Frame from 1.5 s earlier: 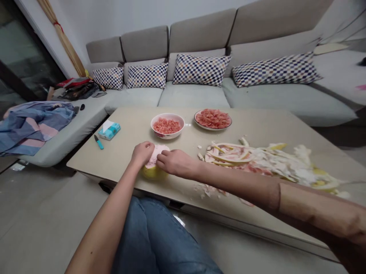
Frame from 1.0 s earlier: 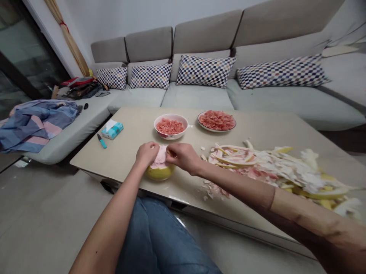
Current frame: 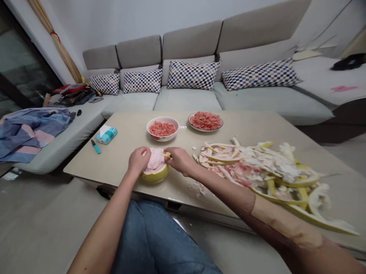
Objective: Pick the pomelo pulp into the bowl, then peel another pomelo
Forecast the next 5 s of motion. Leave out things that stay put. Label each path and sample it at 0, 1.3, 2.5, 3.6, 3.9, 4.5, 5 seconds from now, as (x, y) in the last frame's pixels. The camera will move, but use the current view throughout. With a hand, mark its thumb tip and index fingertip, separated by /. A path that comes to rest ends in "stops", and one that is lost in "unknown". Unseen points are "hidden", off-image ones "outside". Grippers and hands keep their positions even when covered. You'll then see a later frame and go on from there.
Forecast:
partly peeled pomelo: (154, 166) (155, 168) (160, 178) (162, 179) (161, 178) stops
long yellow strip of pomelo peel: (166, 155) (171, 146) (166, 170) (168, 187) (166, 181) (167, 182) (161, 164)
left hand: (148, 150)/(152, 151) (148, 159)/(152, 155) (162, 176)/(161, 162) (164, 184)/(163, 167) (164, 182)/(162, 165) (162, 181)/(161, 165) (162, 177)/(158, 164)
right hand: (166, 158)/(165, 156) (169, 157)/(168, 161) (173, 178)/(171, 172) (174, 173)/(170, 166) (174, 171)/(171, 170) (175, 169)/(171, 167) (171, 165)/(168, 162)

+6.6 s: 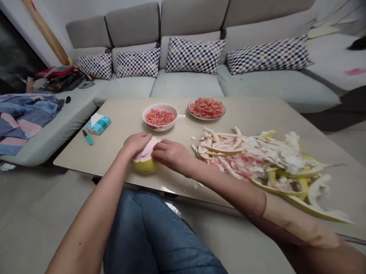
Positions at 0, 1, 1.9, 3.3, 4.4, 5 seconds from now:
partly peeled pomelo: (145, 155) (147, 157) (143, 156) (146, 157) (140, 158) (141, 162)
left hand: (148, 136)/(148, 142) (150, 135)/(149, 141) (142, 136)/(142, 144) (148, 137)/(147, 145) (138, 140)/(143, 142) (138, 144)/(143, 144)
right hand: (154, 156)/(154, 158) (157, 154)/(156, 155) (153, 150)/(155, 151) (154, 156)/(157, 153) (146, 170)/(145, 160) (151, 168)/(148, 155)

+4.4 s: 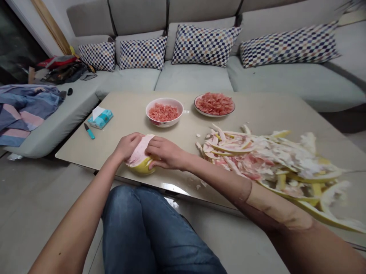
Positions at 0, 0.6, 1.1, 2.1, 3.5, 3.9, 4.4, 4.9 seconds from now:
partly peeled pomelo: (142, 155) (143, 159) (143, 161) (146, 163) (145, 166) (143, 163) stops
left hand: (141, 136)/(145, 139) (141, 141)/(145, 141) (139, 144)/(144, 142) (140, 148)/(146, 144) (136, 152)/(143, 146) (134, 149)/(140, 145) stops
right hand: (148, 168)/(147, 157) (154, 167)/(151, 153) (154, 163)/(154, 157) (160, 158)/(159, 152) (155, 168)/(159, 161) (156, 167)/(155, 154) (156, 169)/(155, 156) (153, 172)/(158, 167)

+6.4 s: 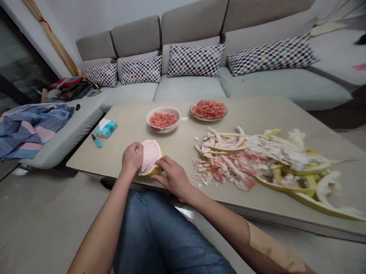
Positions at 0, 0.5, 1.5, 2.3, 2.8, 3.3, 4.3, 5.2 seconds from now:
left hand: (139, 145)/(144, 148) (147, 144)/(143, 142) (148, 142)/(151, 144) (140, 142)/(144, 145) (142, 141)/(144, 145) (141, 140)/(143, 145) (138, 139)/(141, 144) (137, 141)/(141, 145)
right hand: (153, 175)/(154, 167) (158, 170)/(160, 165) (154, 169)/(159, 166) (149, 172)/(153, 163) (151, 169)/(151, 169) (152, 171)/(153, 168) (193, 146)/(199, 137) (152, 166)/(150, 168)

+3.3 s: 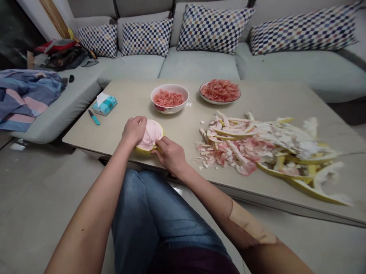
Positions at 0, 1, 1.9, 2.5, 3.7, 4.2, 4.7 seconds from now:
partly peeled pomelo: (149, 138) (148, 137) (147, 137) (145, 138) (155, 145) stops
left hand: (143, 117)/(144, 123) (139, 116)/(143, 122) (139, 118)/(143, 124) (135, 120)/(141, 121) (154, 136)/(158, 129) (157, 136)/(162, 130) (156, 136)/(161, 131)
right hand: (153, 150)/(154, 147) (203, 124)/(211, 116) (153, 145)/(152, 146) (204, 145)/(202, 137) (168, 149)/(166, 133) (171, 142)/(168, 136) (172, 146)/(177, 145)

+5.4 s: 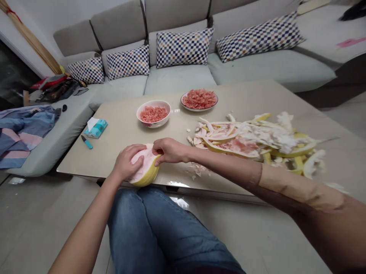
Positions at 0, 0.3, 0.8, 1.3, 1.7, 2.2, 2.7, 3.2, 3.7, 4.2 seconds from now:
left hand: (143, 157)/(147, 149) (141, 155)/(146, 148) (142, 155)/(146, 149) (141, 151)/(145, 146) (140, 150)/(143, 146) (143, 152)/(146, 147) (144, 151)/(147, 146) (145, 150)/(147, 146) (147, 147)/(149, 145) (146, 143)/(146, 143)
right hand: (154, 164)/(157, 157) (155, 164)/(154, 155) (153, 168)/(152, 158) (154, 164)/(153, 158) (151, 165)/(150, 154) (154, 167)/(153, 160) (153, 169)/(153, 161) (152, 172)/(153, 164) (151, 175)/(152, 165) (154, 168)/(154, 162)

